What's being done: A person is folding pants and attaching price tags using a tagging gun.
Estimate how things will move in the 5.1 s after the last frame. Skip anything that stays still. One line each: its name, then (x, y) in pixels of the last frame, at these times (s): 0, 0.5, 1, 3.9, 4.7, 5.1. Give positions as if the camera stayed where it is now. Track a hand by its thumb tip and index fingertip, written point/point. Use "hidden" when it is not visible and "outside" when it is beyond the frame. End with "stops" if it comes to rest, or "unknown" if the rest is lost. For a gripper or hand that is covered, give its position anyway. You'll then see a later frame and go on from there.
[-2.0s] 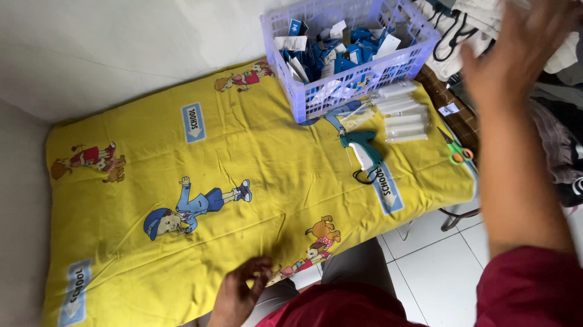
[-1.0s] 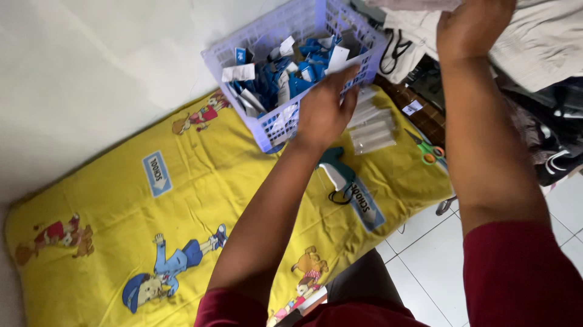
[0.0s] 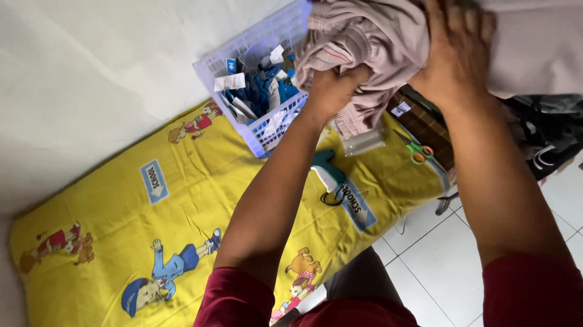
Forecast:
mauve shorts: (364, 50) (350, 71) (394, 87) (117, 267) (114, 252) (67, 264)
bunch of pale beige pants: (510, 45) (380, 76) (441, 69) (373, 112) (146, 292) (146, 292)
left hand: (368, 73)/(366, 56) (351, 67)/(343, 50) unknown
right hand: (402, 73)/outside (380, 67)/(387, 49) (450, 67)/(484, 58) (402, 90)/(414, 81) (188, 203)/(194, 205) unknown

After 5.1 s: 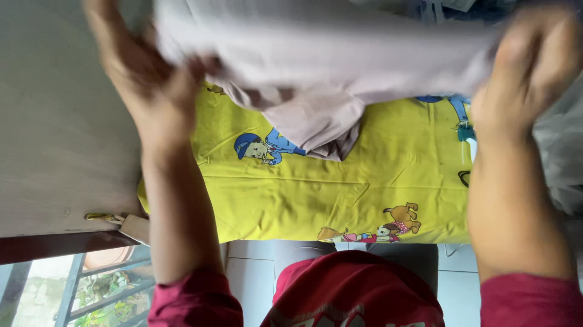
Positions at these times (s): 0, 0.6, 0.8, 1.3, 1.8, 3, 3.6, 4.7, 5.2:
mauve shorts: (323, 73) (360, 141) (361, 139) (361, 137) (358, 138) (358, 138) (356, 135) (356, 136) (343, 130)
bunch of pale beige pants: (563, 145) (563, 145) (563, 145) (563, 145) (563, 145) (563, 145) (563, 145) (563, 145) outside
left hand: (207, 61)/outside (300, 180)/(295, 172) (301, 172)/(288, 157) (281, 162)/(282, 139) (297, 185)/(279, 144) (305, 165)/(290, 138) (306, 176)/(283, 133) (295, 157)/(284, 140) (303, 147)/(291, 123)

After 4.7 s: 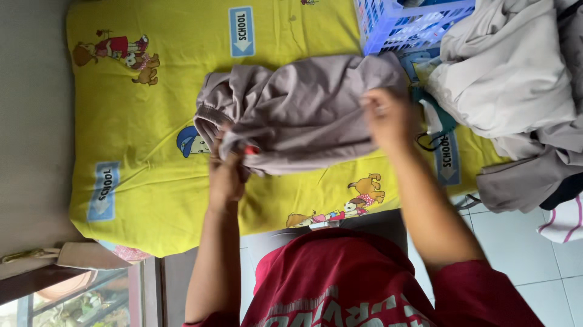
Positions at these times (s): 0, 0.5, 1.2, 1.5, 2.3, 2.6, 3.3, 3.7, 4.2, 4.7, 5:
mauve shorts: (305, 114) (290, 109) (293, 110) (291, 109) (291, 99) (293, 101) (301, 99) (297, 101) stops
blue price tag: hidden hidden hidden outside (323, 113) (328, 115) (339, 112) (336, 115) (337, 117) (331, 122) (331, 120)
teal tagging gun: (433, 114) (433, 114) (433, 114) (433, 114) (433, 114) (433, 114) (432, 103) (418, 103) (421, 106) (360, 120) (353, 121)
bunch of pale beige pants: (506, 77) (530, 60) (504, 64) stops
left hand: (242, 147)/(228, 128) (249, 134)/(231, 109) (271, 135)/(258, 110) (276, 138)/(260, 110) (311, 101)/(292, 78) (305, 102)/(290, 80) (320, 105)/(292, 81) (317, 110)/(289, 84) (317, 112)/(290, 88) (319, 117)/(288, 89) (320, 118)/(289, 90)
right hand: (369, 107)/(365, 103) (439, 36)/(431, 27) (404, 12)/(400, 8) outside (320, 103)/(308, 92) (319, 110)/(314, 81) (432, 106)/(444, 97) (405, 120)/(446, 83) (407, 120)/(423, 114) (355, 137)/(354, 133) (349, 138)/(351, 136)

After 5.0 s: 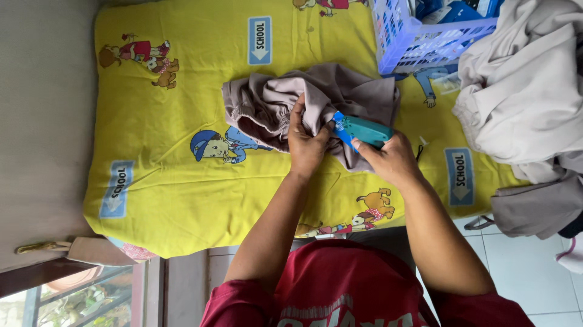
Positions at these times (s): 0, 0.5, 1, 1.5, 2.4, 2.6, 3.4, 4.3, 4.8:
blue price tag: (344, 130) (339, 125) hidden hidden hidden hidden (345, 130) (317, 136) hidden
teal tagging gun: (367, 133) (355, 137) (349, 140) (351, 144) (353, 143) (353, 144) (372, 137) (422, 110) (428, 125)
left hand: (334, 127)/(305, 98) (331, 131)/(302, 97) (328, 135)/(299, 93) (332, 137)/(299, 94) (336, 143)/(313, 94) (336, 142)/(311, 94) (336, 129)/(305, 93) (280, 126)/(264, 97) (297, 138)/(280, 82)
right hand: (362, 149)/(364, 147) (352, 149)/(351, 127) (349, 149)/(347, 128) (350, 151)/(354, 136) (351, 151)/(360, 154) (352, 152)/(359, 153) (361, 150)/(364, 152) (421, 133)/(447, 99) (296, 143)/(312, 121)

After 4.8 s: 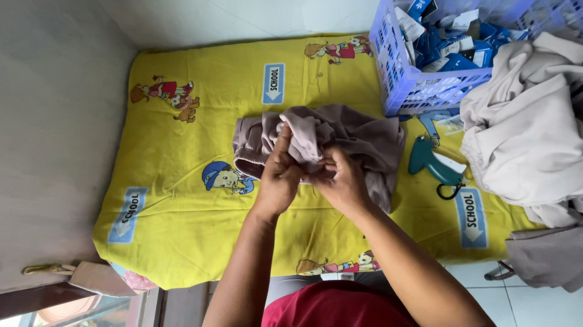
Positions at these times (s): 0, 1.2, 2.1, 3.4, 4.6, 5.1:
mauve shorts: (319, 150) (294, 42) (309, 164) (298, 105) (300, 159) (303, 155)
blue price tag: hidden hidden (287, 163) (277, 152) hidden hidden
left hand: (304, 174)/(290, 121) (174, 27)/outside (257, 209)/(243, 185) (213, 76)/(195, 52) (253, 193)/(246, 178) (237, 190)/(245, 184)

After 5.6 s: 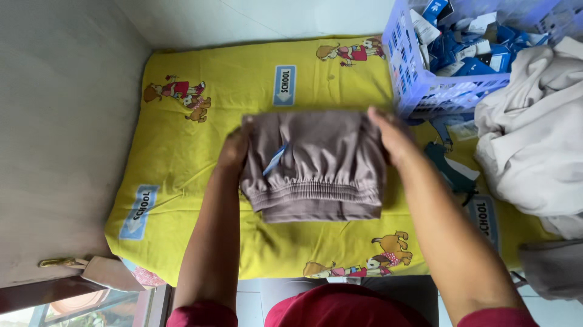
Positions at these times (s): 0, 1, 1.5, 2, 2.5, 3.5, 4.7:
mauve shorts: (312, 165) (317, 166) (321, 163) (318, 165) (313, 170) (218, 146) (177, 75)
blue price tag: (275, 160) (281, 168) (283, 161) (282, 163) (282, 176) (259, 94) (139, 38)
left hand: (255, 133)/(260, 141) (256, 164)/(253, 150) (259, 131)/(253, 134) (261, 144)/(249, 138) (273, 195)/(272, 186) (198, 153)/(208, 139) (122, 91)/(124, 87)
right hand: (356, 109)/(365, 120) (364, 128)/(367, 130) (375, 113)/(377, 121) (372, 131)/(386, 133) (357, 194)/(361, 192) (278, 168)/(251, 180) (212, 80)/(225, 79)

